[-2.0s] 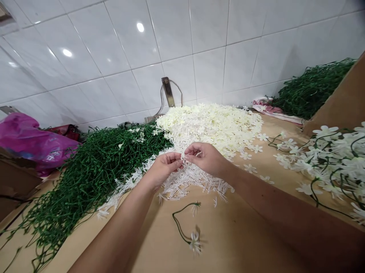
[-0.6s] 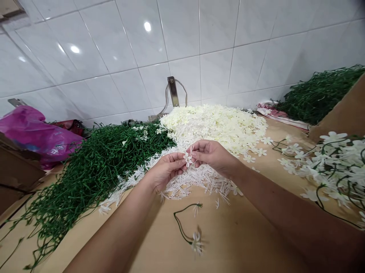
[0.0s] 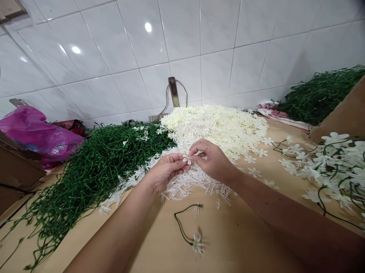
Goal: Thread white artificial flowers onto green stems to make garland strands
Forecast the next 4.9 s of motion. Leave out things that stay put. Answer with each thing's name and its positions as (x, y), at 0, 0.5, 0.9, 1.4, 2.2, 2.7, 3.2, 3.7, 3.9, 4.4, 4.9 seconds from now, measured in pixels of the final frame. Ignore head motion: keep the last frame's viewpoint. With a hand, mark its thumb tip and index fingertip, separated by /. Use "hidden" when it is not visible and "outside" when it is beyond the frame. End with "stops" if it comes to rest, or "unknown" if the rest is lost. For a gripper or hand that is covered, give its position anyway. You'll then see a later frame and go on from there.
green stem with white flower: (180, 225) (180, 225) (180, 225) (173, 204) (156, 207) (153, 209) (149, 214) (144, 214) (145, 214) (147, 215) (139, 218)
white artificial flower: (188, 160) (186, 162) (190, 163) (185, 162) (174, 174) (173, 176) (175, 180) (173, 178) stops
left hand: (189, 163)/(187, 159) (189, 162)/(188, 159) (189, 174)/(187, 176) (179, 184)/(177, 185) (172, 177)/(172, 181) (170, 177)/(169, 182) (171, 182)/(168, 186) (169, 179)/(167, 183) (169, 179)/(167, 183) (171, 182)/(168, 185) (170, 178)/(166, 184)
right hand: (192, 157)/(190, 158) (192, 161)/(190, 162) (191, 162)/(191, 163) (184, 166)/(189, 164) (174, 174)/(179, 173) (175, 179)/(177, 179) (177, 183)/(177, 185) (173, 179)/(175, 179) (172, 178)/(175, 180) (174, 180)/(177, 183) (169, 180)/(175, 181)

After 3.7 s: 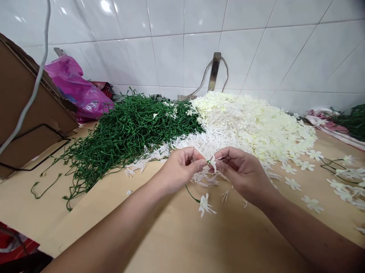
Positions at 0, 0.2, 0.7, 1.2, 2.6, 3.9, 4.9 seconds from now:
green stem with white flower: (188, 190) (188, 190) (189, 192) (189, 192) (188, 194) (193, 189) (197, 185)
white artificial flower: (213, 162) (213, 161) (211, 164) (213, 163) (209, 168) stops
left hand: (210, 162)/(205, 166) (209, 162)/(205, 166) (209, 165)/(205, 168) (216, 162)/(207, 166) (210, 164)/(205, 168) (212, 164)/(205, 173) (211, 167)/(208, 180)
right hand: (214, 163)/(214, 164) (214, 162)/(214, 165) (213, 165)/(215, 168) (213, 164)/(215, 166) (208, 169)/(212, 171) (208, 175)/(213, 170) (212, 170)/(212, 170)

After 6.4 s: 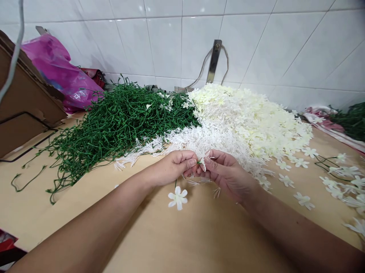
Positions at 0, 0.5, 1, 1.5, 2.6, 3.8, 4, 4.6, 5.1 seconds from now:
green stem with white flower: (176, 183) (176, 187) (175, 188) (175, 190) (188, 179) (185, 190) (202, 157) hidden hidden
white artificial flower: (204, 162) (203, 165) (203, 167) (203, 169) (206, 161) (206, 163) (222, 149) hidden hidden
left hand: (200, 161)/(196, 173) (199, 162)/(193, 172) (201, 165)/(194, 173) (202, 166)/(195, 176) (206, 163)/(202, 175) (212, 163)/(200, 173) (203, 153)/(199, 167) (200, 163)/(200, 167) (195, 160)/(197, 165)
right hand: (205, 161)/(209, 165) (200, 167)/(206, 166) (201, 168)/(207, 167) (200, 171)/(206, 171) (206, 162)/(208, 165) (203, 167)/(210, 166) (217, 154)/(223, 155) unknown

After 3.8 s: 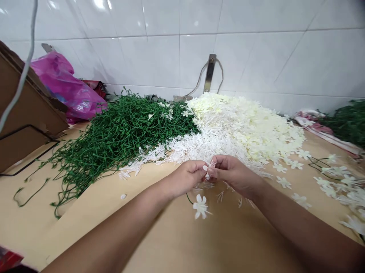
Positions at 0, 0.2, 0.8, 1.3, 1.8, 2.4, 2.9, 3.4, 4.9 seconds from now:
green stem with white flower: (189, 196) (204, 163) hidden hidden hidden hidden hidden hidden hidden
white artificial flower: (208, 170) (222, 156) hidden hidden hidden hidden hidden hidden hidden
left hand: (214, 170)/(203, 180) (205, 161)/(202, 173) (202, 170)/(202, 174) (198, 167)/(199, 171) (196, 165)/(194, 172) (197, 169)/(192, 178) (197, 170)/(195, 178) (192, 168)/(192, 177) (183, 142)/(183, 137)
right hand: (206, 174)/(212, 172) (218, 161)/(224, 161) unknown

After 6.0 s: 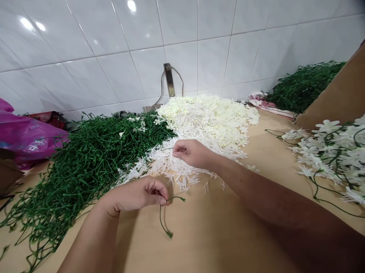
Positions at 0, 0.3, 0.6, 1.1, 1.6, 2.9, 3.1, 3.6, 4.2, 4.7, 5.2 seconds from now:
green forked stem: (163, 208) (159, 207) (164, 205) (164, 205) (164, 205) (164, 205) (164, 205) (164, 205) (164, 205) (164, 205) (158, 190)
left hand: (169, 201)/(170, 205) (169, 201)/(169, 202) (172, 182)/(164, 191) (200, 132)/(198, 135) (211, 123)/(210, 124) (180, 142)/(180, 143) (181, 143)/(180, 142) (183, 144)/(181, 144) (177, 138)/(176, 140) (189, 186)/(192, 183) (178, 162)/(176, 161)
right hand: (175, 157)/(176, 160) (198, 119)/(198, 121) (206, 124)/(204, 124) (220, 109)/(220, 111) (225, 98)/(223, 101) (188, 140)/(186, 142) (187, 141)/(186, 143) (186, 141)/(184, 143) (177, 139)/(179, 138) (179, 137)/(181, 132) (177, 144)/(179, 144)

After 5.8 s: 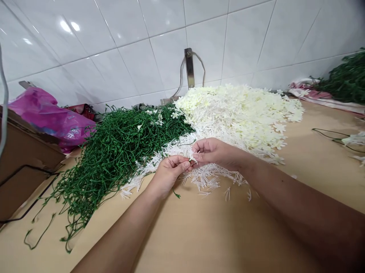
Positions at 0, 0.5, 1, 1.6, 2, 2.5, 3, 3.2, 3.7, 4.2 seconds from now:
green forked stem: (174, 190) (173, 191) (171, 195) (172, 190) (171, 191) (167, 191) (165, 192) (164, 191) (159, 193) (170, 212)
white artificial flower: (192, 157) (190, 161) (191, 167) (191, 161) (188, 164) (185, 162) (181, 165) (181, 163) (180, 163) (190, 231)
left hand: (194, 163)/(190, 165) (192, 165)/(187, 166) (192, 171)/(189, 173) (191, 164)/(189, 171) (191, 165)/(187, 174) (187, 159)/(185, 169) (188, 164)/(182, 171) (187, 163)/(182, 170) (184, 164)/(180, 173) (189, 218)/(192, 226)
right hand: (193, 158)/(195, 157) (193, 162)/(194, 160) (191, 167)/(194, 167) (190, 161)/(194, 160) (187, 167)/(192, 166) (184, 161)/(190, 159) (181, 169)/(188, 166) (182, 166)/(188, 164) (182, 166)/(187, 163) (188, 178)/(187, 179)

